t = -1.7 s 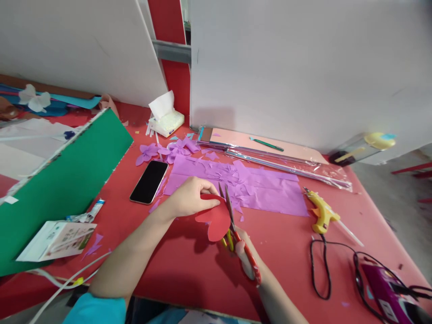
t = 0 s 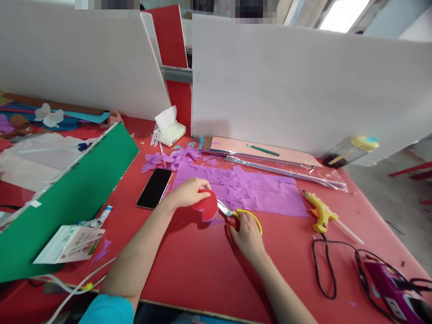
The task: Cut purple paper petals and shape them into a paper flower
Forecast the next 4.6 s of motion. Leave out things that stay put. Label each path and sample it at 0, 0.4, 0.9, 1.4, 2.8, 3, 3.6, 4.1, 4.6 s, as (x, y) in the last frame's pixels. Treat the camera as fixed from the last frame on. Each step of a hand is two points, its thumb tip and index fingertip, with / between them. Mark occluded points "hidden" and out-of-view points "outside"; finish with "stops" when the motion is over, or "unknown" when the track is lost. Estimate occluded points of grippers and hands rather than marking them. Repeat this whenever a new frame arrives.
scissors with red and yellow handles: (233, 215) (234, 212) (245, 213) (242, 214) (255, 209) (257, 210) (263, 210) stops
red heart-shaped paper template: (207, 205) (201, 198) (218, 196) (218, 199) hidden (202, 196) stops
purple heart-shaped paper petal: hidden hidden (208, 212) (213, 216) (215, 218) (217, 238) (222, 241) stops
left hand: (210, 194)/(209, 195) (202, 189)/(200, 191) (214, 188)/(210, 191) (215, 206)/(219, 188) (214, 201)/(215, 203) (219, 217)/(217, 216) (186, 171)/(188, 167) (208, 167)/(208, 163) (206, 165)/(206, 162)
right hand: (233, 223)/(234, 217) (234, 221)/(238, 213) (239, 221)/(241, 217) (267, 212)/(232, 222) (263, 209)/(246, 216) (262, 211)/(248, 217) (266, 210)/(255, 217) (264, 212)/(253, 218) (263, 212)/(252, 218)

